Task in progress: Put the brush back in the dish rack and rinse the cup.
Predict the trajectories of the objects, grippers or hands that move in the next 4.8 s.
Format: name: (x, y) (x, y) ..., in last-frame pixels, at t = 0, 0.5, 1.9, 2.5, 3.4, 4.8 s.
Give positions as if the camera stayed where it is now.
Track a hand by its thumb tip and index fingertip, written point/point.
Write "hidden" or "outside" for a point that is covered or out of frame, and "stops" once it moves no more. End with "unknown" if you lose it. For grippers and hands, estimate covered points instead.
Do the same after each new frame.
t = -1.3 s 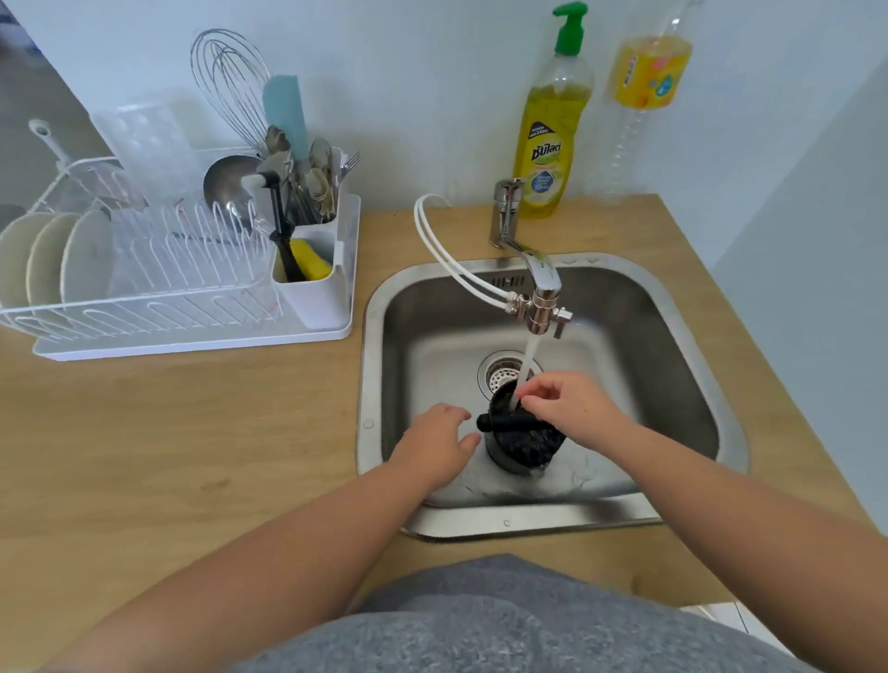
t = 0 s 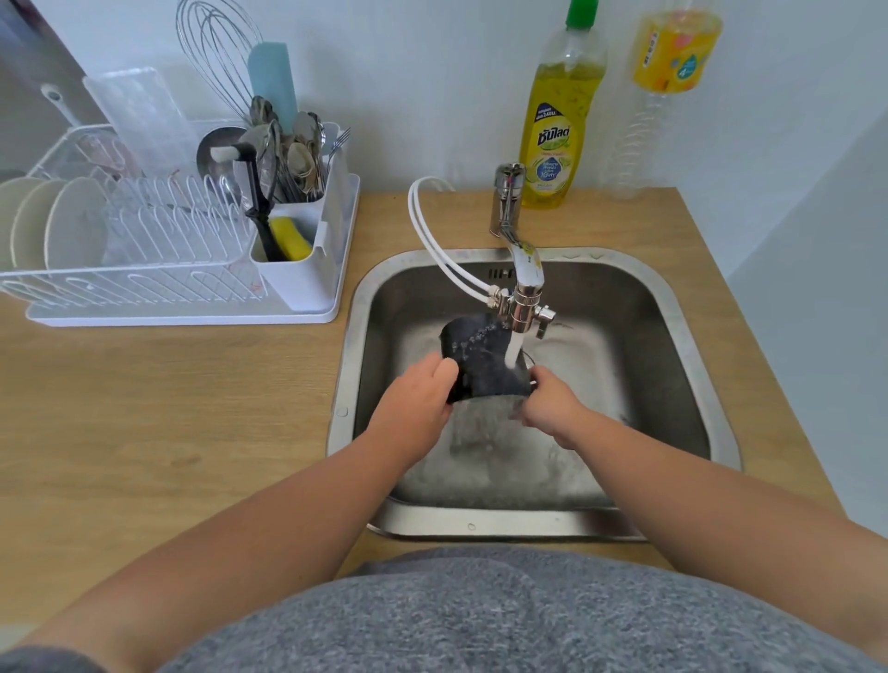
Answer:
black cup with crossbar: (486, 359) (497, 391) (501, 411) (507, 411) (483, 344) (478, 386)
left hand: (442, 399)/(445, 388) (462, 391)/(455, 377) (472, 383)/(458, 394) (479, 384)/(463, 401) (468, 382)/(457, 374) (443, 381)/(430, 388)
right hand: (518, 408)/(516, 388) (534, 402)/(534, 412) (539, 378)/(543, 402) (543, 385)/(543, 408) (530, 385)/(515, 351) (544, 182)/(511, 160)

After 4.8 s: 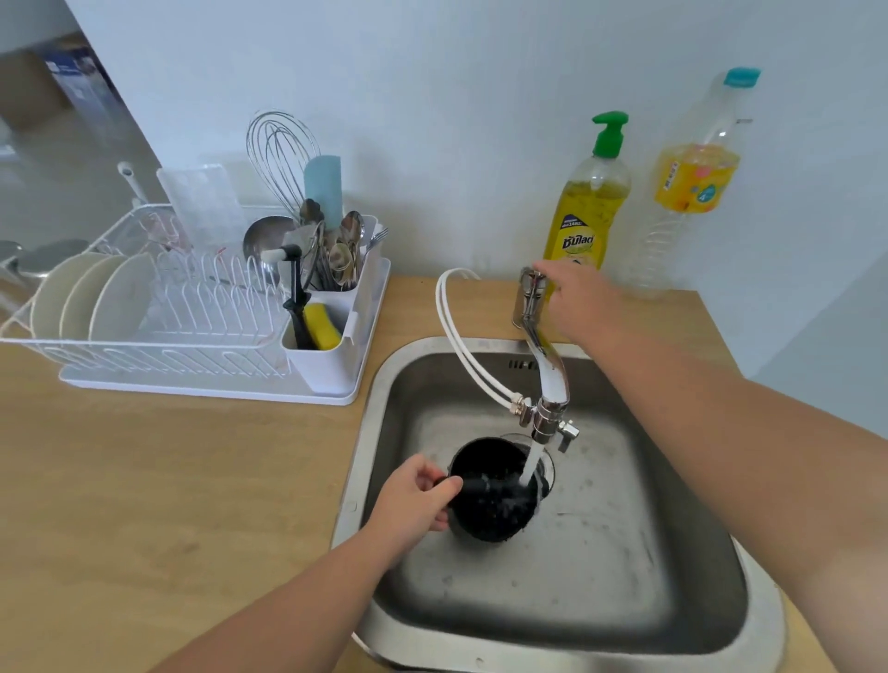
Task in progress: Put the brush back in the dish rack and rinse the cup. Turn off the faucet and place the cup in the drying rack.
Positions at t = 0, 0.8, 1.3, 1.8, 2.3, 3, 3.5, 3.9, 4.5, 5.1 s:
black cup with crossbar: (493, 488) (474, 495) (489, 500) (493, 496) (493, 505) (465, 521) (371, 481) (181, 413) (188, 260) (187, 303)
left hand: (457, 480)/(442, 485) (439, 488)/(425, 487) (454, 505)/(440, 494) (452, 548)/(441, 532) (442, 542)/(438, 534) (415, 509)/(408, 510) (315, 478)/(308, 476) (113, 411)/(114, 411) (148, 251)/(153, 238) (170, 331)/(169, 256)
right hand: (569, 289)/(537, 265) (541, 471)/(534, 491) (536, 499)/(531, 496) (540, 549)/(545, 521) (546, 546)/(548, 532) (508, 502)/(516, 505) (422, 469)/(429, 471) (235, 401)/(247, 397) (237, 305)/(235, 276) (236, 323)/(226, 262)

